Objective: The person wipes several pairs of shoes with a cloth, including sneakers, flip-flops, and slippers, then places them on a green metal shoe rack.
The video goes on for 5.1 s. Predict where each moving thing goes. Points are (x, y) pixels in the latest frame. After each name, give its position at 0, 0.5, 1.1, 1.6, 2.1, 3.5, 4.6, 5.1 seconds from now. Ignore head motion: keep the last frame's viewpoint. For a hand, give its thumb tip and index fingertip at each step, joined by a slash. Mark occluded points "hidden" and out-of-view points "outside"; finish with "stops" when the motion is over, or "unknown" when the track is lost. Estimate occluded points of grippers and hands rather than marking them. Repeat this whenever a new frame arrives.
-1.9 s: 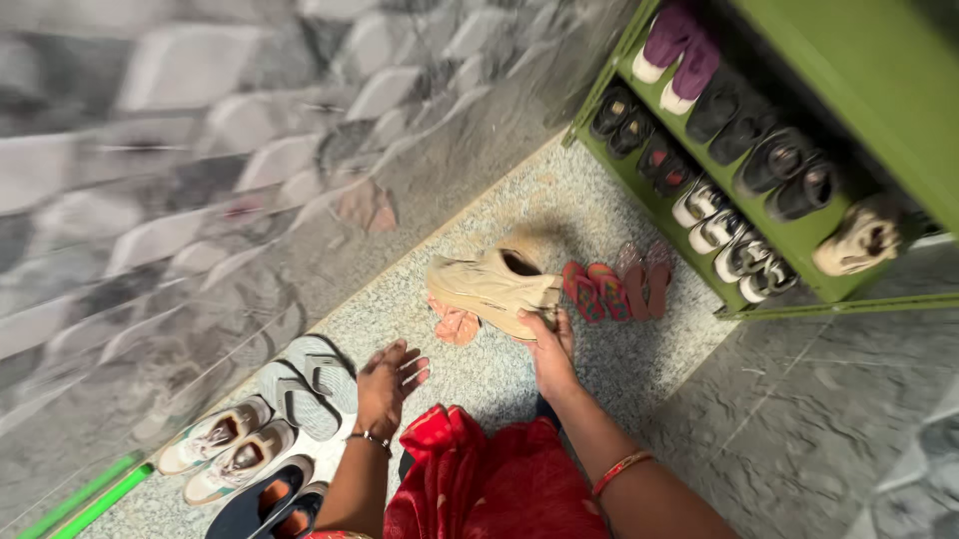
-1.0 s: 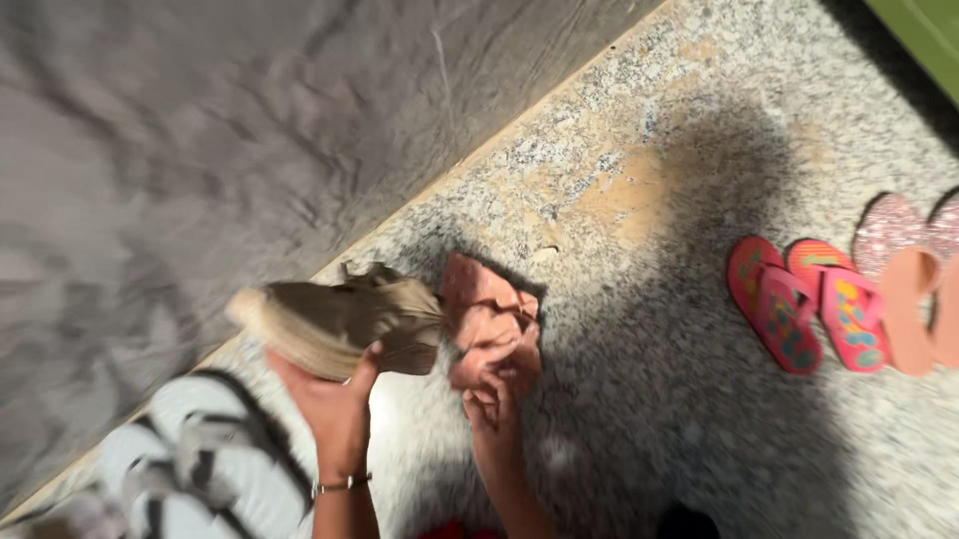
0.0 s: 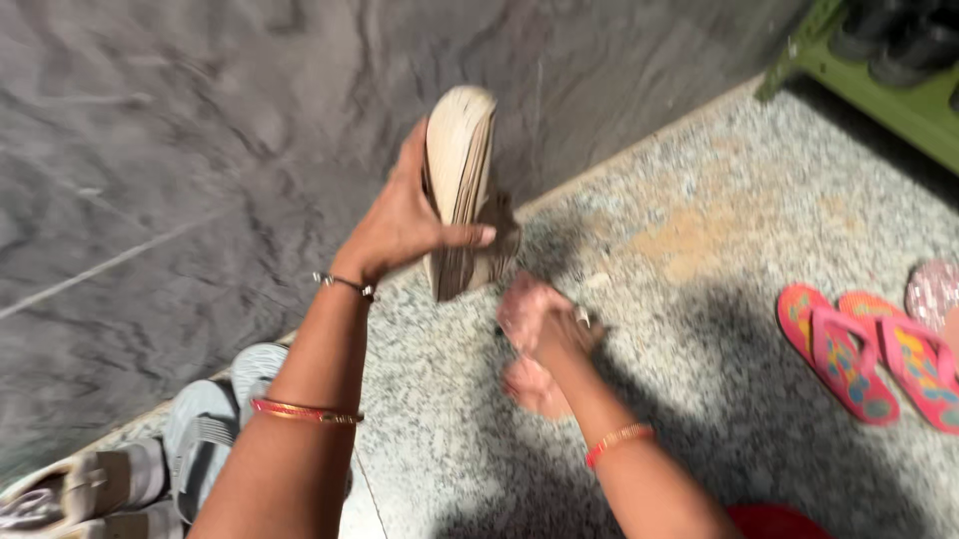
beige sneaker: (468, 192) (424, 210) (404, 178) (424, 212) (436, 211) (367, 221) (423, 227) (416, 247)
pink floral cloth: (536, 341) (397, 93) (441, 142) (510, 169) (552, 208) (560, 233) (628, 267) (649, 238)
left hand: (487, 239)/(431, 113) (445, 218)/(383, 130) (414, 184)/(334, 115) (412, 196)/(386, 124) (403, 191)/(422, 149) (264, 220)/(313, 144) (468, 237)/(370, 195) (454, 261)/(361, 247)
right hand: (510, 317)/(521, 301) (417, 118)/(441, 59) (454, 135)/(451, 108) (552, 156)/(563, 120) (575, 155)/(560, 176) (557, 174)/(537, 172) (690, 219)/(642, 213) (697, 197)/(674, 179)

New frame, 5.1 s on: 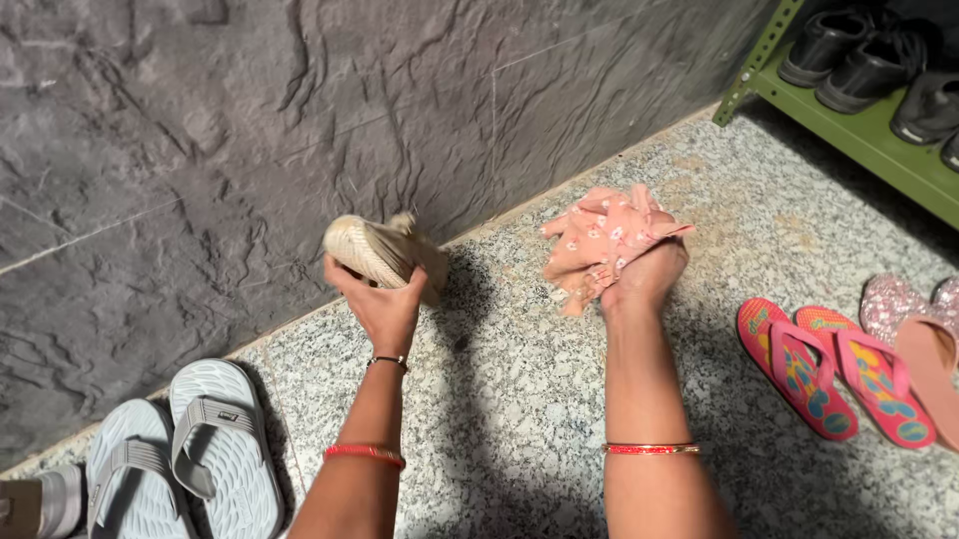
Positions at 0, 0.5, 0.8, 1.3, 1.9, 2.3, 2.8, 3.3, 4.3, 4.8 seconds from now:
beige sneaker: (384, 255) (419, 256) (501, 234) (521, 230) (404, 201) (388, 212) (431, 227) (394, 237) (376, 183) (420, 221)
pink floral cloth: (611, 243) (608, 250) (676, 240) (710, 232) (607, 272) (492, 369) (460, 382) stops
left hand: (422, 269)/(326, 253) (449, 279)/(374, 226) (521, 282)/(516, 187) (554, 262)/(592, 212) (362, 240)/(366, 181) (322, 240)/(326, 156) (385, 217)/(387, 199) (364, 203)/(370, 211) (374, 154)/(328, 195) (330, 179)/(380, 157)
right hand: (655, 207)/(634, 190) (662, 220)/(639, 201) (734, 215)/(703, 197) (747, 216)/(742, 212) (628, 249)/(624, 248) (489, 329)/(507, 318) (608, 255)/(704, 229) (596, 234)/(635, 196) (582, 258)/(651, 199) (500, 281)/(542, 236)

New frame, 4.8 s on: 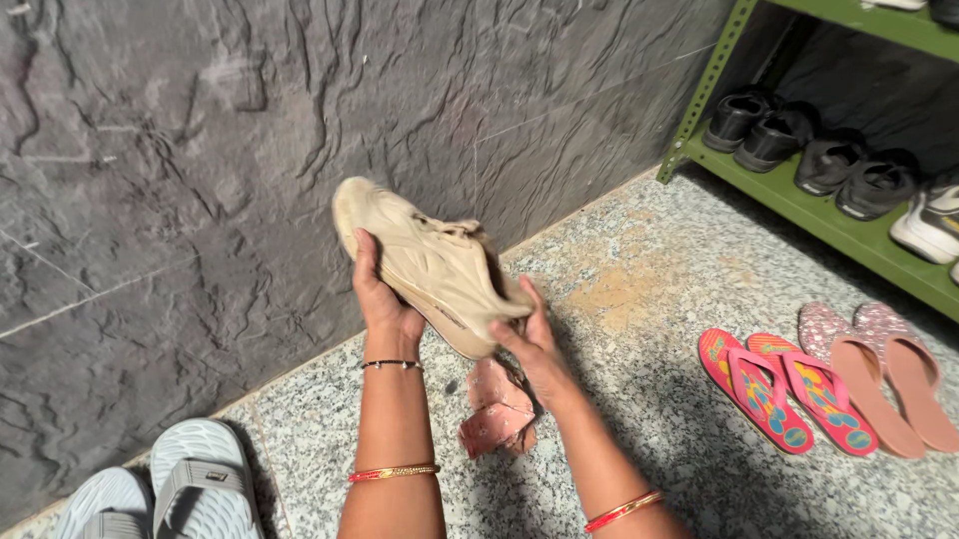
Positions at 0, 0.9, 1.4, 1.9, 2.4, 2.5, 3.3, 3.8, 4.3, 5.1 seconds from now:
beige sneaker: (429, 266) (499, 267) (667, 181) outside outside outside outside stops
left hand: (355, 232)/(392, 213) (451, 285)/(499, 252) (664, 174)/(684, 199) outside/(934, 170) outside outside/(947, 180) (860, 197)/(821, 211) (717, 184)/(692, 196) (531, 188)/(530, 199) (537, 66)/(522, 63)
right hand: (503, 316)/(534, 277) (565, 212)/(579, 163) (717, 248)/(725, 185) outside outside outside outside outside (705, 164)/(723, 107) (543, 218)/(558, 160)

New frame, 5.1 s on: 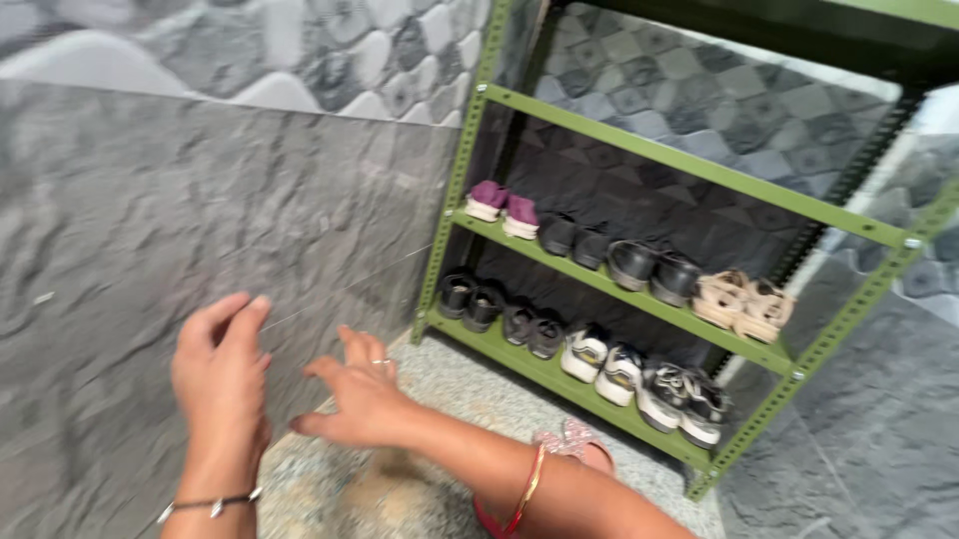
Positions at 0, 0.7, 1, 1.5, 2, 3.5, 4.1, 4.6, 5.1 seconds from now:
left hand: (259, 303)/(247, 298) (179, 443)/(135, 439) outside unknown
right hand: (290, 431)/(301, 369) (200, 428)/(194, 368) (147, 510)/(142, 453) outside outside outside outside outside outside

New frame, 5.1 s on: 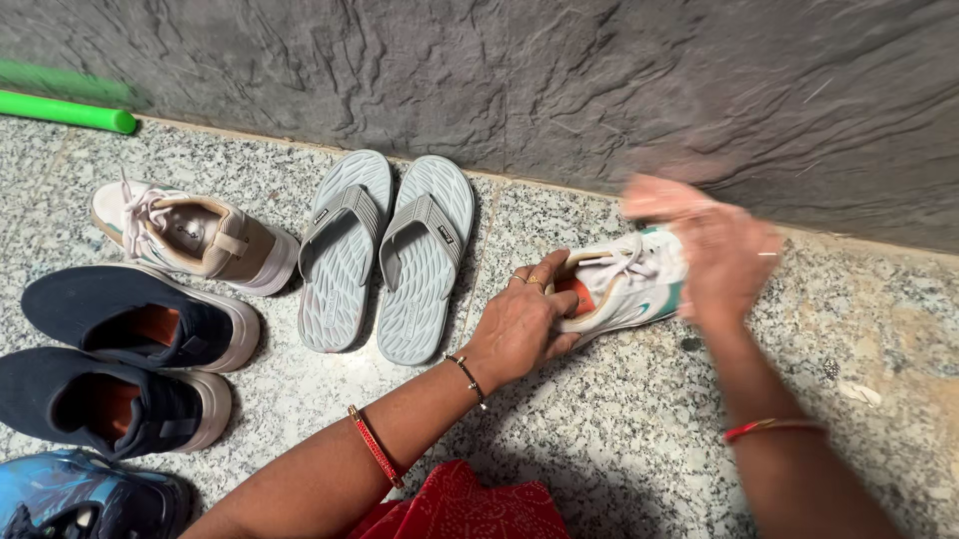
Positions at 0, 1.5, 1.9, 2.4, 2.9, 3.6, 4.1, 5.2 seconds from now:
pink floral cloth: (682, 225) (696, 229) (645, 221) (636, 217) (634, 215) (788, 239) (737, 235) (813, 286)
white sneaker with teal and tan trim: (622, 284) (622, 278) (621, 272) (626, 270) (631, 270) (648, 260) (633, 270) (682, 317)
left hand: (567, 344)/(580, 304) (582, 332)/(577, 297) (584, 328)/(579, 293) (584, 332)/(573, 291) (575, 327)/(569, 294) (577, 330)/(571, 288) (574, 332)/(542, 262) (649, 335)/(597, 279)
right hand: (694, 233)/(705, 225) (719, 223)/(746, 213) (667, 234)/(689, 222) (658, 250)/(674, 228) (634, 245)/(643, 226) (761, 209)/(755, 209) (715, 235)/(707, 232) (784, 262)/(793, 251)

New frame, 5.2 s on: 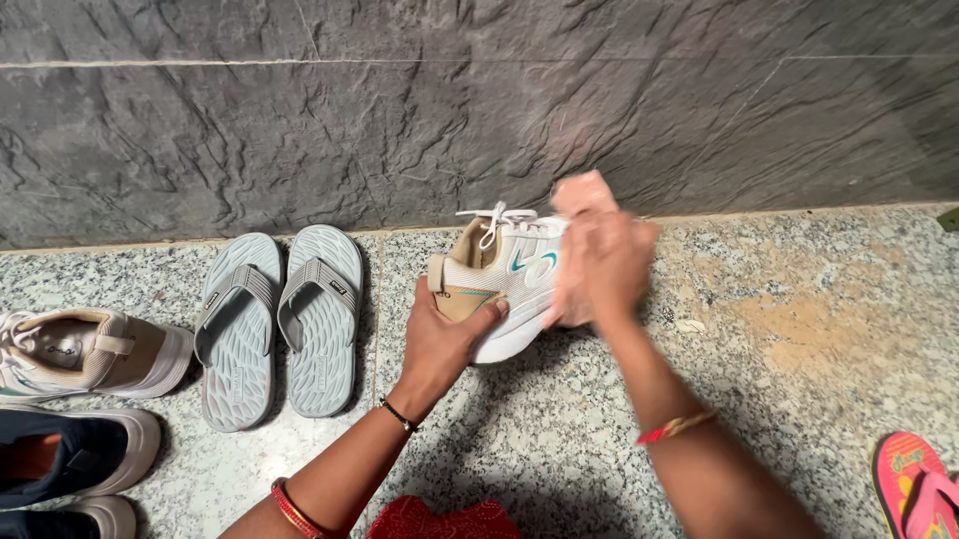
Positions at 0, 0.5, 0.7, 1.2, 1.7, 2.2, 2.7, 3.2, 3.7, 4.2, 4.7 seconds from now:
pink floral cloth: (584, 240) (589, 273) (573, 275) (562, 280) (549, 285) (541, 348) (502, 373) stops
white sneaker with teal and tan trim: (506, 281) (513, 302) (517, 308) (498, 320) (484, 306) (462, 249) (681, 158) (669, 166) (592, 237) (593, 195) (579, 278)
left hand: (500, 306)/(459, 279) (479, 360)/(468, 292) (474, 352)/(488, 288) (458, 351)/(461, 301) (434, 354)/(437, 287) (414, 336)/(374, 276) (507, 312)/(461, 237) (452, 291)/(430, 259) (534, 319)/(494, 186) (551, 320)/(535, 210) (554, 356)/(552, 267)
right hand: (589, 235)/(594, 226) (615, 240)/(604, 249) (593, 254)/(589, 246) (567, 267)/(559, 265) (562, 277)/(558, 261) (568, 289)/(561, 288) (721, 219)/(724, 166) (651, 225)/(743, 129) (591, 298)/(559, 198) (750, 166)/(824, 105) (884, 197)/(884, 182)

